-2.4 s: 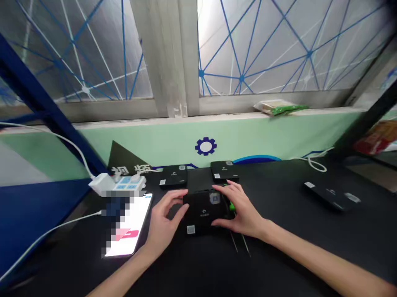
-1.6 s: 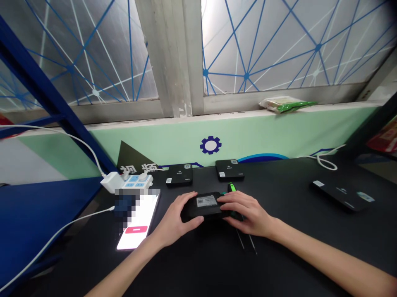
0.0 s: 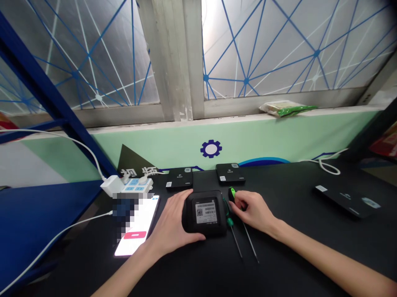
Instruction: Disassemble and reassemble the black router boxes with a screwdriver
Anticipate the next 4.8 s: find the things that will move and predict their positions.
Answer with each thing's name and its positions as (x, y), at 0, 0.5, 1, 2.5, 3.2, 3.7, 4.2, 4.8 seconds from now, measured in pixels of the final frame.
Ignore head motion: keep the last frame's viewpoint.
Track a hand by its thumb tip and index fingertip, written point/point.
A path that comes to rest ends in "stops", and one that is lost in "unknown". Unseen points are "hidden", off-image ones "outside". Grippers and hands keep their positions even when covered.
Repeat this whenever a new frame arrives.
black router box casing: (205, 218) (203, 215) (202, 217) (203, 226) (206, 225) stops
black router cover with label: (205, 213) (202, 210) (201, 212) (202, 221) (206, 221) stops
dark green and black screwdriver: (231, 226) (231, 226) (231, 226) (231, 228) (230, 195) (244, 188) (227, 182) (216, 180)
left hand: (203, 236)/(195, 192) (202, 231)/(190, 190) (200, 221)/(191, 199) (204, 243)/(199, 205) (208, 247)/(201, 204) (210, 246)/(203, 203) (208, 249)/(200, 201) (209, 250)/(202, 203)
right hand: (233, 204)/(244, 210) (234, 204)/(247, 210) (232, 207)/(233, 208) (227, 220)/(223, 210) (231, 197)/(232, 189) (240, 189)/(235, 183) (220, 164)/(226, 173) (209, 165)/(216, 174)

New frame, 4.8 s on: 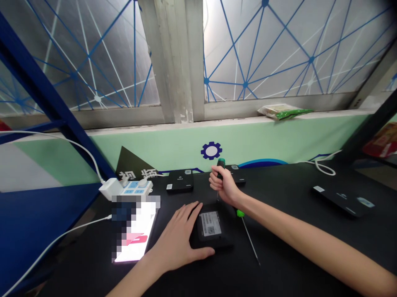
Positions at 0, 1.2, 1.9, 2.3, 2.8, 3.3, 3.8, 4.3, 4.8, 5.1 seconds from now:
black router cover with label: (210, 224) (213, 228) (213, 228) (212, 225) (211, 225) (212, 225) (211, 226) (211, 227) (212, 225) (211, 199)
dark green and black screwdriver: (220, 181) (219, 187) (219, 188) (223, 185) (240, 209) (241, 230) (236, 237) stops
left hand: (213, 252)/(204, 204) (211, 263)/(208, 207) (212, 262)/(205, 204) (212, 259)/(203, 203) (213, 257)/(205, 204) (214, 259)/(205, 205) (188, 216)/(196, 202) (188, 219)/(192, 204) (187, 219)/(191, 204) (187, 218)/(185, 227)
right hand: (211, 166)/(219, 175) (206, 165)/(215, 171) (205, 167)/(215, 172) (215, 161)/(219, 171) (227, 180)/(226, 186) (225, 196)/(225, 202) (220, 204)/(215, 202) (225, 255)/(203, 217) (226, 252)/(210, 217) (221, 218)/(214, 194)

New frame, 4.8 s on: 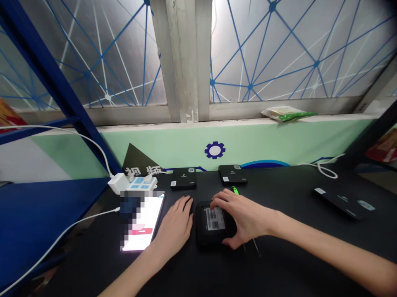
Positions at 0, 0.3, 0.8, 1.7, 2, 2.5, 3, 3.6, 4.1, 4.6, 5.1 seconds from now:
black router cover with label: (215, 219) (215, 196) (195, 184) stops
green circuit board: hidden (215, 227) (215, 227) (214, 224) (214, 225) (214, 226) (217, 215) (237, 201) (233, 208) (226, 216) (219, 222)
left hand: (190, 213)/(195, 200) (191, 212)/(188, 221) (195, 217)/(189, 232) (194, 216)/(191, 229) (193, 217)/(190, 229) (189, 214)/(187, 226) (193, 214)/(190, 228) stops
right hand: (228, 244)/(213, 212) (224, 214)/(217, 191) (201, 198)/(198, 182) (228, 215)/(227, 214) (227, 218)/(227, 216) (225, 222)/(225, 214) (226, 213)/(226, 210) (232, 206)/(234, 203) (230, 211)/(233, 210) (230, 215)/(229, 214) (230, 218)/(228, 216)

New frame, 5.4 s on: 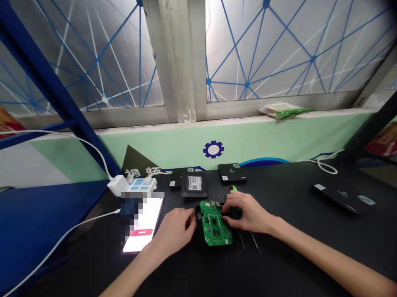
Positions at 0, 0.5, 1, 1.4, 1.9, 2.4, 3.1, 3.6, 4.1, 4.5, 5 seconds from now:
black router cover with label: (195, 183) (195, 183) (195, 183) (195, 183) (194, 184) (195, 181) (217, 217) (214, 221) stops
right hand: (227, 217)/(226, 217) (226, 215)/(224, 217) (226, 214)/(223, 217) (219, 198)/(212, 190) (194, 202)/(188, 172) (195, 197)/(189, 172) (224, 246)/(209, 203) (221, 251)/(206, 205) (220, 253)/(207, 208) (220, 254)/(206, 209) (217, 248)/(205, 209)

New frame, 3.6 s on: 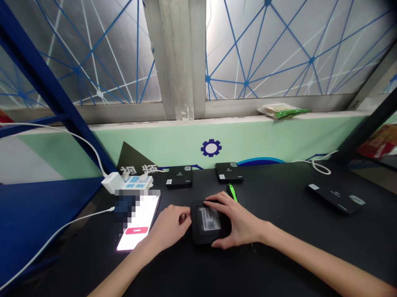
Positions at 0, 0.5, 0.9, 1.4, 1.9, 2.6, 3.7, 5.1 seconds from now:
lime green and black screwdriver: (234, 195) (234, 195) (234, 195) (234, 195) (234, 195) (234, 195) (234, 195) (254, 181)
left hand: (188, 217)/(182, 226) (188, 216)/(183, 227) (189, 211)/(185, 224) (191, 212)/(187, 220) (190, 212)/(187, 219) (192, 216)/(187, 220) (201, 242)/(193, 202) (203, 240)/(196, 200)
right hand: (216, 250)/(202, 204) (216, 252)/(203, 207) (215, 253)/(202, 208) (212, 247)/(201, 207) (211, 248)/(201, 208) (211, 253)/(202, 208) (219, 249)/(207, 209) (253, 174)/(251, 176)

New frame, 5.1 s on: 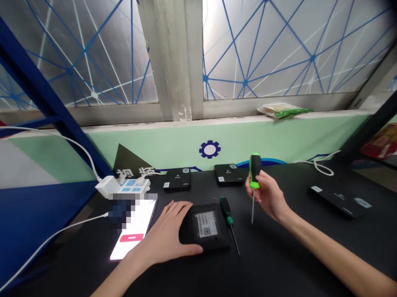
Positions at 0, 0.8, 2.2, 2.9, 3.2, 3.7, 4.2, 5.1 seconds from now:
black router box casing: (207, 229) (207, 228) (207, 223) (204, 228) (198, 234) (199, 238) (201, 228) (204, 221)
black router cover with label: (207, 224) (207, 224) (207, 220) (204, 224) (198, 230) (199, 234) (200, 223) (203, 217)
lime green and black screwdriver: (254, 186) (242, 187) (245, 185) (244, 186) (245, 186) stops
left hand: (200, 250)/(194, 205) (199, 249)/(193, 204) (198, 248)/(195, 199) (194, 255)/(192, 202) (184, 264)/(187, 207) (177, 257)/(191, 207) (192, 236)/(192, 210) (194, 225)/(199, 202)
right hand: (253, 178)/(251, 180) (241, 182)/(238, 186) (247, 179)/(247, 182) (247, 180)/(246, 183) (247, 180)/(247, 182) (247, 181)/(246, 183) (244, 184)/(243, 186) (248, 178)/(245, 183)

